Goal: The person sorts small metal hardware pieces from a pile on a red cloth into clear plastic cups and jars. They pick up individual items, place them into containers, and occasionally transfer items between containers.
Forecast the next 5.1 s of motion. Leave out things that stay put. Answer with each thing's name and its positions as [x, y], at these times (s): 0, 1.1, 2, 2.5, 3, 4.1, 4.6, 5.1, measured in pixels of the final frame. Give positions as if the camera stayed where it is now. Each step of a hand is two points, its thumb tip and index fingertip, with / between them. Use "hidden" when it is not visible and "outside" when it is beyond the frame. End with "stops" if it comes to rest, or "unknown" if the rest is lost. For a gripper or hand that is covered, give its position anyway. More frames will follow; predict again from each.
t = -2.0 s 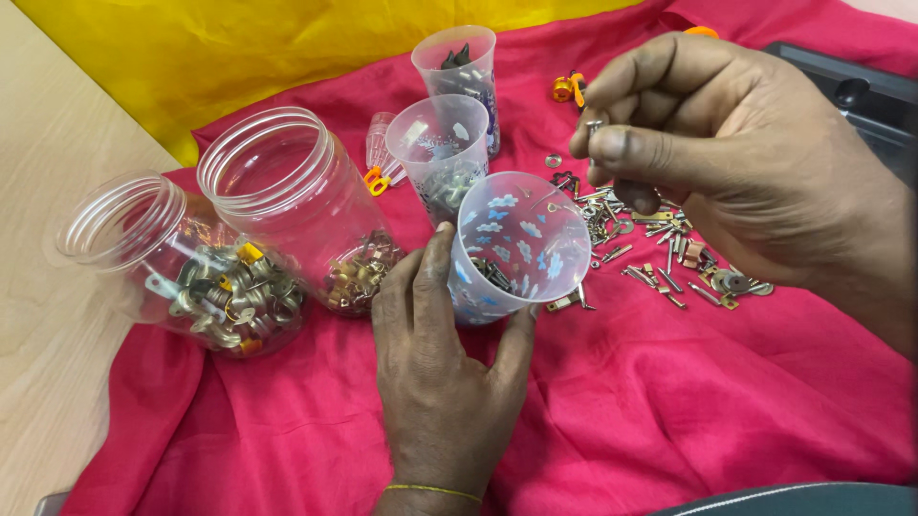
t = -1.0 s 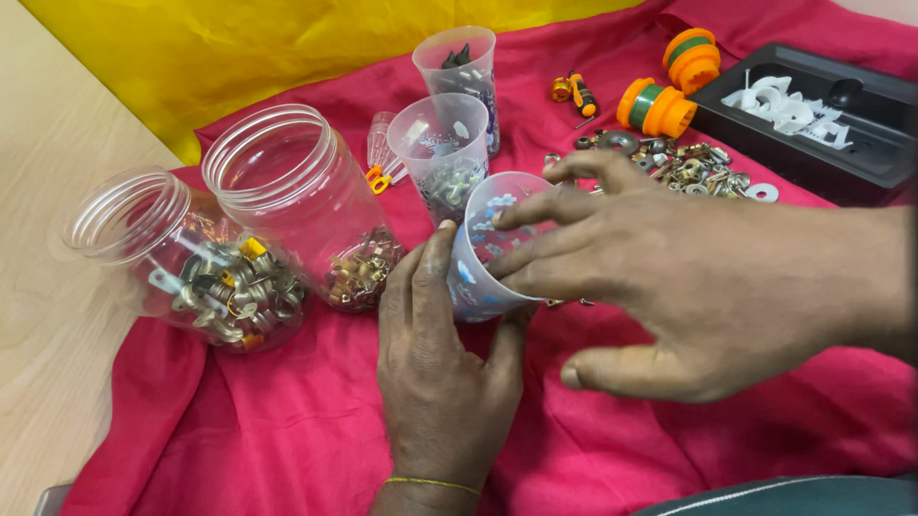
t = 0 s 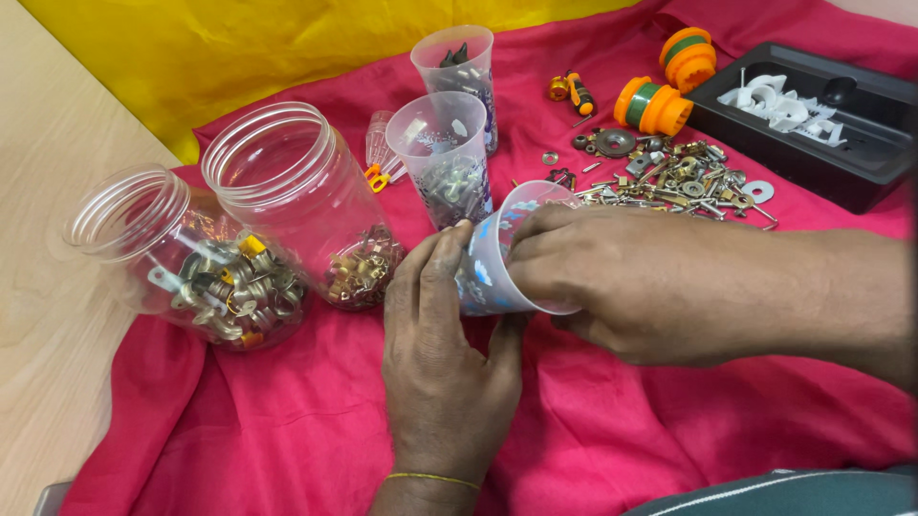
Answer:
clear plastic cup with blue flowers: [499, 261] [501, 250] [494, 269] [488, 260] [470, 250] [483, 263] [491, 243] [489, 246]
left hand: [517, 316]/[458, 228] [510, 303]/[436, 229] [520, 318]/[465, 235] [512, 316]/[454, 235] [515, 291]/[424, 232] [504, 319]/[450, 234] [506, 313]/[443, 214] [513, 302]/[434, 215]
right hand: [559, 325]/[511, 302] [593, 185]/[558, 100] [588, 351]/[479, 318] [548, 358]/[523, 324] [515, 288]/[451, 215] [524, 367]/[480, 316] [540, 335]/[532, 288] [584, 265]/[518, 248]

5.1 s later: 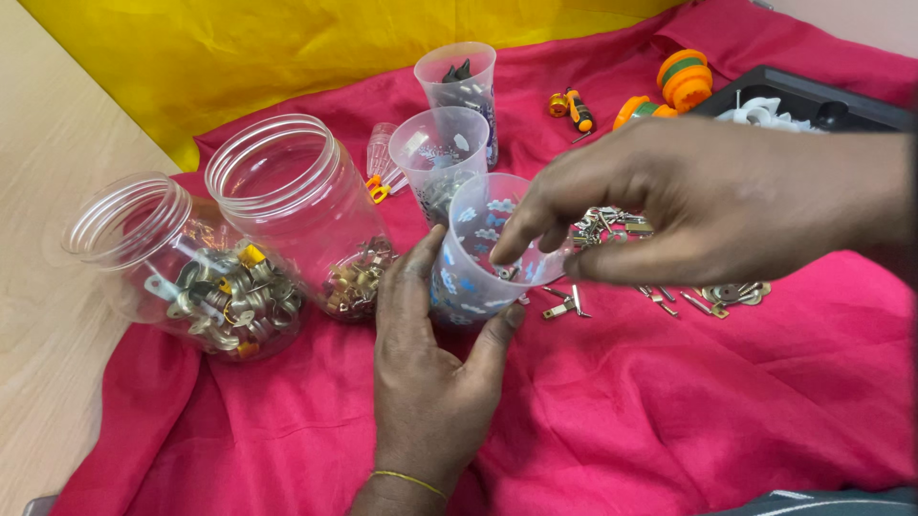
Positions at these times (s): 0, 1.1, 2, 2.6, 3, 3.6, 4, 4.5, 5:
clear plastic cup with blue flowers: [491, 254] [497, 282] [489, 258] [466, 275] [486, 292] [472, 254] [455, 228] [470, 231] [514, 248]
left hand: [513, 310]/[437, 223] [497, 338]/[466, 247] [506, 314]/[439, 234] [512, 315]/[445, 237] [509, 314]/[445, 236] [516, 276]/[427, 193] [511, 258]/[388, 173] [511, 256]/[409, 175] [488, 288]/[475, 186]
right hand: [584, 274]/[520, 256] [587, 357]/[544, 333] [599, 262]/[541, 234] [566, 359]/[494, 321] [580, 372]/[497, 328] [566, 338]/[478, 293] [566, 321]/[487, 303] [576, 313]/[504, 298] [589, 326]/[494, 287]

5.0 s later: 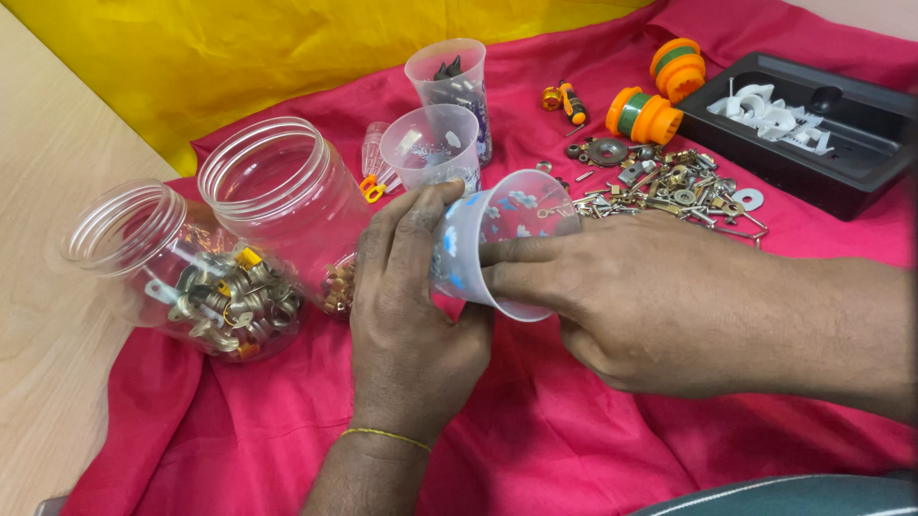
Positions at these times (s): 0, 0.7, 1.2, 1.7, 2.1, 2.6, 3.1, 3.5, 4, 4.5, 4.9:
clear plastic cup with blue flowers: [495, 245] [483, 241] [489, 237] [444, 254] [421, 254] [429, 251] [424, 245] [421, 239] stops
small dark metal fastener: hidden hidden hidden [477, 150] [568, 141] hidden hidden hidden hidden hidden hidden
left hand: [472, 285]/[452, 185] [479, 283]/[436, 194] [482, 289]/[437, 193] [506, 292]/[420, 238] [494, 286]/[406, 239] [494, 286]/[403, 226] [493, 281]/[397, 216] [493, 281]/[411, 220] stops
right hand: [573, 320]/[479, 284] [541, 322]/[503, 272] [533, 354]/[485, 289] [511, 149]/[479, 136] [572, 131]/[561, 120] [645, 253]/[621, 225] [674, 211]/[678, 175] [681, 213]/[685, 176] [715, 177]/[698, 153] [685, 199]/[672, 177] [694, 170]/[695, 157]

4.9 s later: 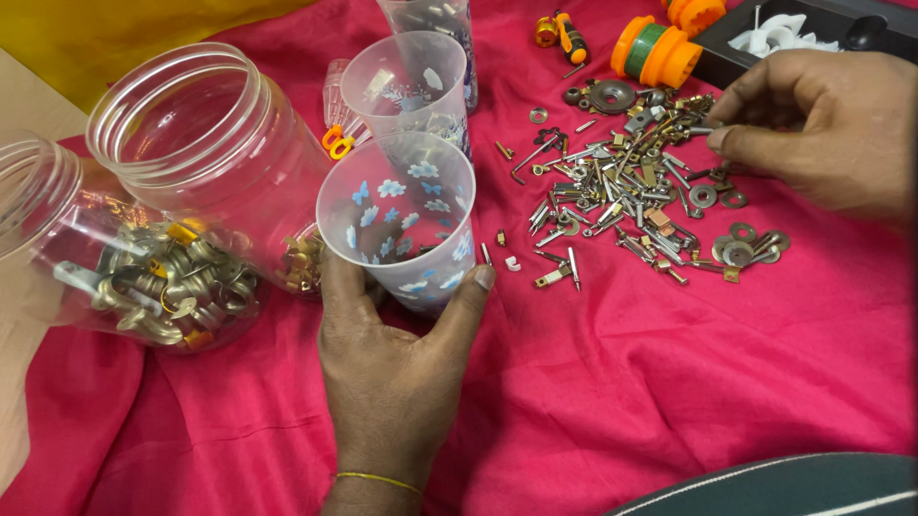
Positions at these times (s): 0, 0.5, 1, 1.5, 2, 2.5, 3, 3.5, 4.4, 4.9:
gray steel bolt: [701, 130] [721, 123] [732, 110] [715, 141] [723, 146] [762, 98] [760, 79] [758, 59] hidden hidden
right hand: [711, 140]/[712, 124] [731, 123]/[726, 111] [755, 94]/[730, 101] [728, 140]/[708, 135] [728, 124]/[719, 117] [780, 63]/[746, 60] [692, 188]/[700, 171] [778, 50]/[743, 66] [662, 174]/[654, 159] [661, 216]/[660, 203]

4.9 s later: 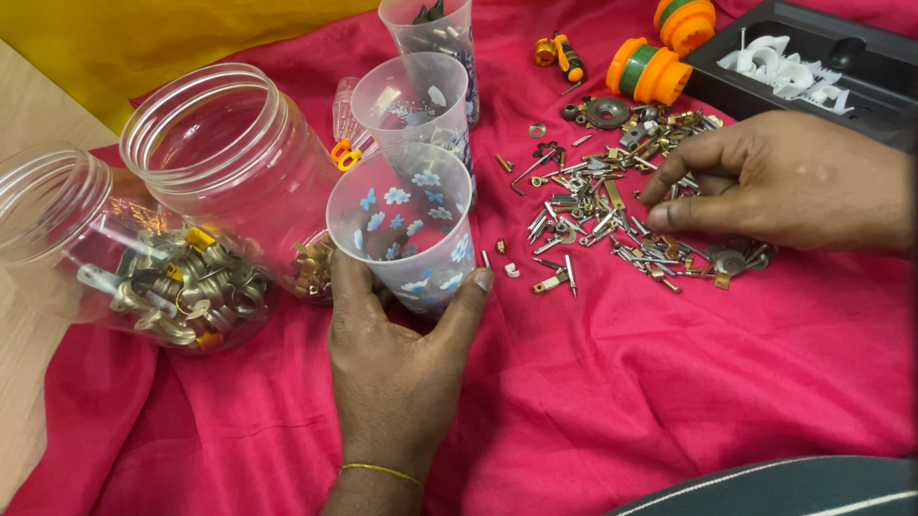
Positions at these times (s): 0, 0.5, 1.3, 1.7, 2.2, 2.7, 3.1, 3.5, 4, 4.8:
clear plastic cup with blue flowers: [406, 229] [431, 237] [418, 233] [414, 237] [408, 237] [399, 239] [399, 241] [460, 259] [469, 265] [445, 256]
left hand: [483, 272]/[406, 215] [491, 282]/[398, 211] [494, 276]/[405, 210] [490, 281]/[408, 222] [490, 280]/[405, 217] [475, 293]/[399, 225] [474, 289]/[396, 223] [485, 311]/[408, 225] [483, 315]/[406, 219] [502, 313]/[397, 225]
right hand: [653, 220]/[653, 208] [638, 211]/[656, 216] [608, 215]/[615, 185] [631, 190]/[620, 163] [654, 192]/[650, 181] [677, 201]/[667, 197] [687, 210]/[679, 202] [663, 250]/[663, 244] [649, 183]/[650, 205] [673, 83]/[630, 126]

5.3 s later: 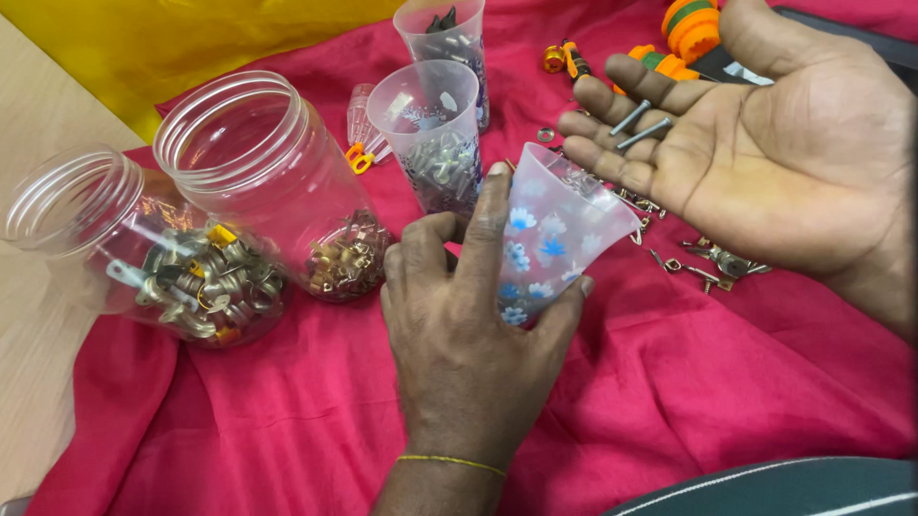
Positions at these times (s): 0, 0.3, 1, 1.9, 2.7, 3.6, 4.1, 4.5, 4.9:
clear plastic cup with blue flowers: [552, 236] [557, 228] [506, 247] [406, 243] [398, 252] [410, 244] stops
thin dark metal pin: hidden hidden hidden hidden [718, 249] [736, 239] hidden hidden hidden
small brass piece: hidden hidden hidden hidden hidden hidden [673, 261] [717, 157] hidden
left hand: [577, 291]/[496, 167] [588, 278]/[490, 163] [529, 301]/[445, 196] [493, 274]/[385, 208] [480, 297]/[374, 235] [709, 295]/[687, 285] [653, 253]/[642, 240] [663, 251]/[628, 256] [643, 291]/[632, 274]
right hand: outside/[621, 64] outside/[583, 55] [694, 102]/[656, 120] [750, 141]/[724, 125] [736, 247]/[727, 231] [735, 209]/[727, 195] [691, 283]/[675, 256] [736, 151]/[704, 165] [820, 54]/[834, 119]

